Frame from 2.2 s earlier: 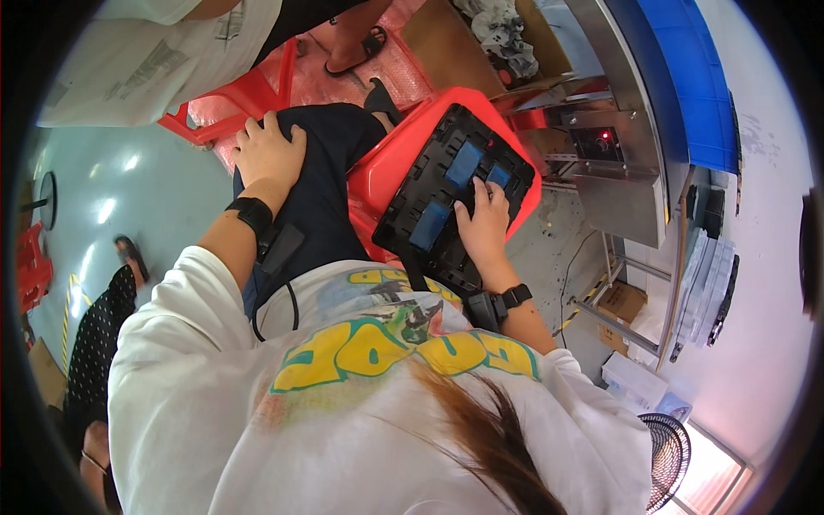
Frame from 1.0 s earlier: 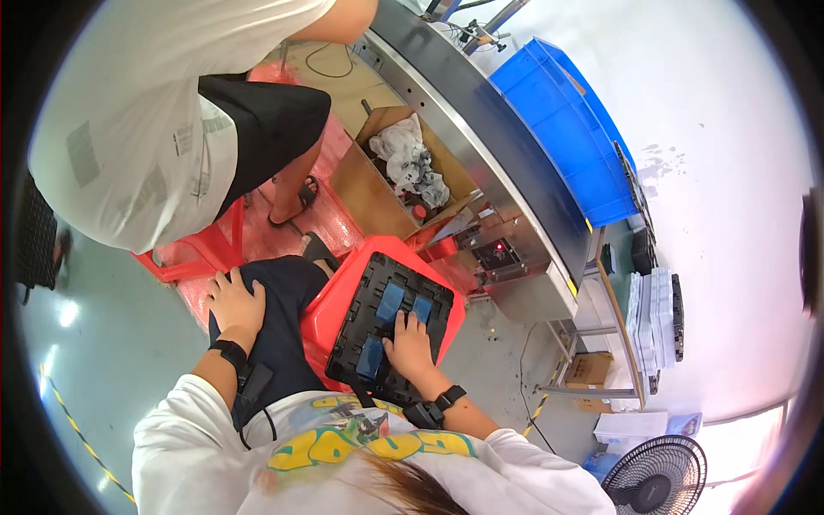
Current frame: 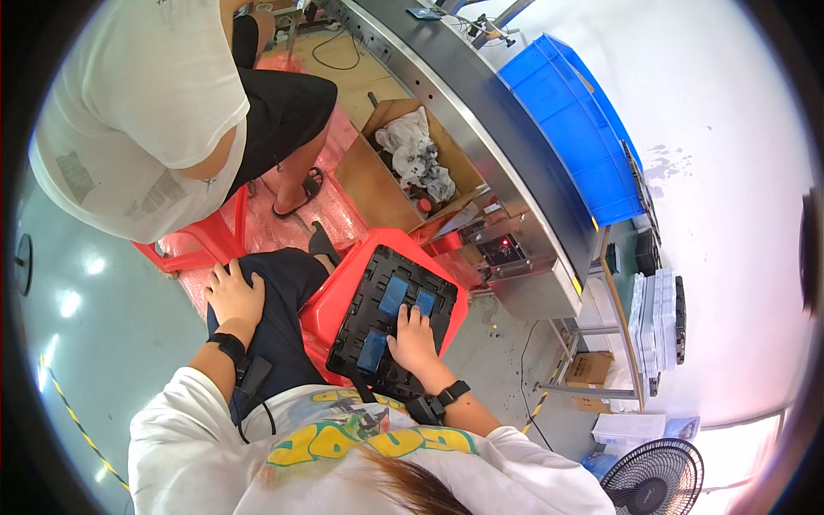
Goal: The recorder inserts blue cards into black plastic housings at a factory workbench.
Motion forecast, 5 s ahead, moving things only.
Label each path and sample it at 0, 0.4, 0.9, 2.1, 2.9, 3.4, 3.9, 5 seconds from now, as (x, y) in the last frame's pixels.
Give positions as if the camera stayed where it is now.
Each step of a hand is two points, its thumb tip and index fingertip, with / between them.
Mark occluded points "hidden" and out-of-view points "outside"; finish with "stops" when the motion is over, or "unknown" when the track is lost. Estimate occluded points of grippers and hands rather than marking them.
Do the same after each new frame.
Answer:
blue card: (424, 14) (424, 14) (424, 14) (555, 148) (604, 240) (419, 358) (400, 365) (410, 357)
black molded plastic tray: hidden (387, 15) (387, 15) (387, 15) (387, 15) (387, 15) (574, 273) (309, 259)
left hand: (252, 276)/(231, 263) (251, 277)/(231, 263) (251, 277)/(231, 265) (243, 284)/(223, 267) (242, 279)/(220, 261) (520, 222)/(497, 237) (555, 221)/(547, 230) (251, 221)/(263, 218)
right hand: (389, 340)/(407, 306) (392, 341)/(407, 307) (394, 342)/(406, 306) (553, 169)/(566, 154) (606, 246)/(606, 241) (400, 370)/(409, 348) (384, 381)/(394, 360) (390, 361)/(397, 331)

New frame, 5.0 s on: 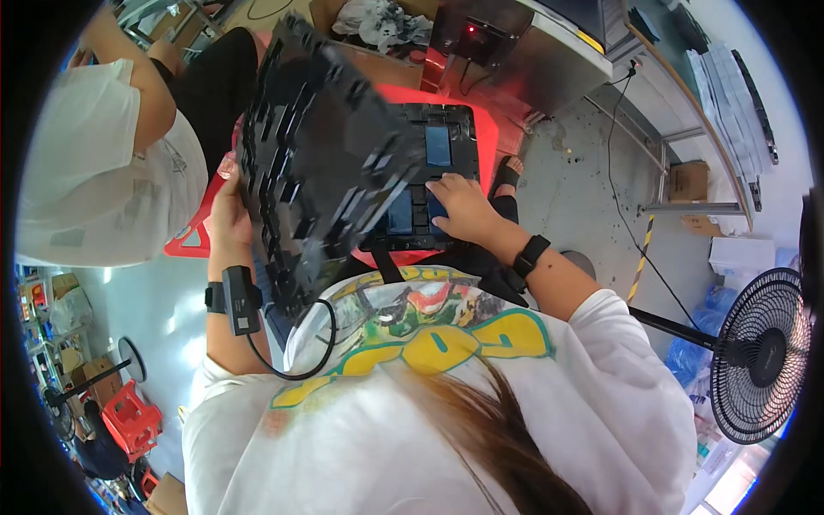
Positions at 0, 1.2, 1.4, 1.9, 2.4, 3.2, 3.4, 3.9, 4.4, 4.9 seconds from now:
black molded plastic tray: (322, 165) (423, 183) (431, 174) (434, 169) (435, 170) (420, 172) stops
left hand: (235, 169)/(245, 159) (292, 165)/(294, 168) (264, 203)/(249, 198) (276, 200)/(255, 193) (274, 196)/(255, 191) (264, 204)/(251, 205) stops
right hand: (438, 222)/(431, 187) (472, 182)/(482, 174) (478, 179)/(502, 176) (478, 180)/(490, 191) (467, 199)/(495, 195) (429, 221)/(446, 163) (428, 222)/(444, 164) (419, 215)/(443, 163) (417, 187)/(452, 161) (430, 188)/(447, 171)

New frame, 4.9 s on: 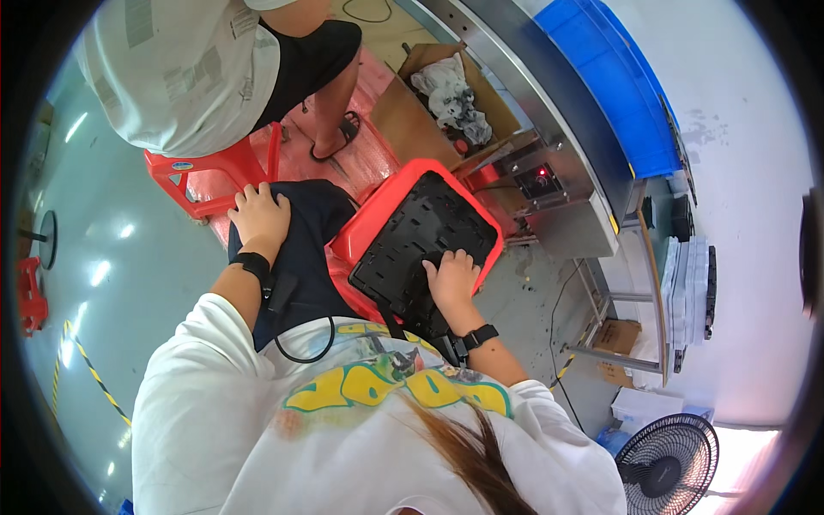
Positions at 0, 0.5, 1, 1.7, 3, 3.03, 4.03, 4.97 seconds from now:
blue card: hidden hidden hidden (557, 55) (636, 168) (635, 171) (434, 215) (430, 217)
left hand: (278, 196)/(263, 189) (278, 195)/(263, 189) (279, 196)/(263, 189) (276, 200)/(261, 192) (266, 208)/(252, 196) (267, 206)/(253, 195) (276, 198)/(261, 190) (275, 198)/(260, 191)
right hand: (427, 266)/(447, 258) (432, 267)/(444, 256) (434, 272)/(439, 248) (434, 273)/(441, 248) (638, 168)/(652, 158) (639, 170)/(652, 160) (412, 261)/(428, 229) (427, 227)/(443, 202)

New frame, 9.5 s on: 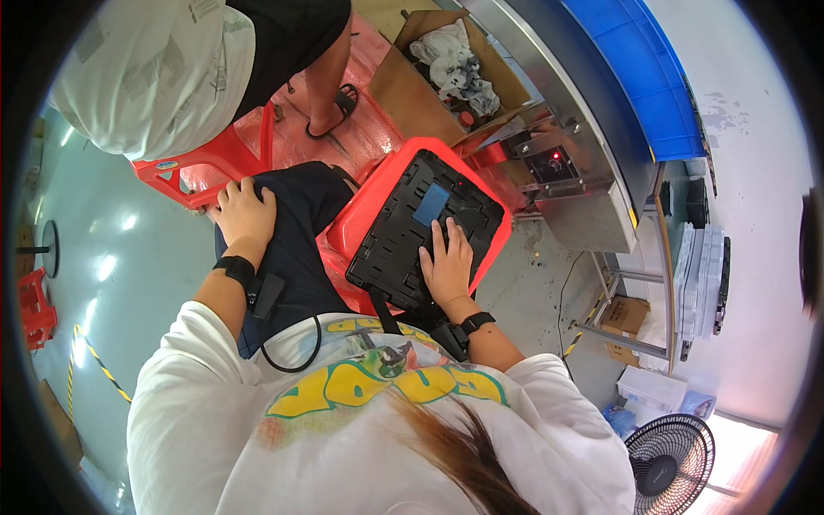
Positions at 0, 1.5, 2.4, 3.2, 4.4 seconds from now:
blue card: hidden outside (592, 50) (524, 164) (400, 263)

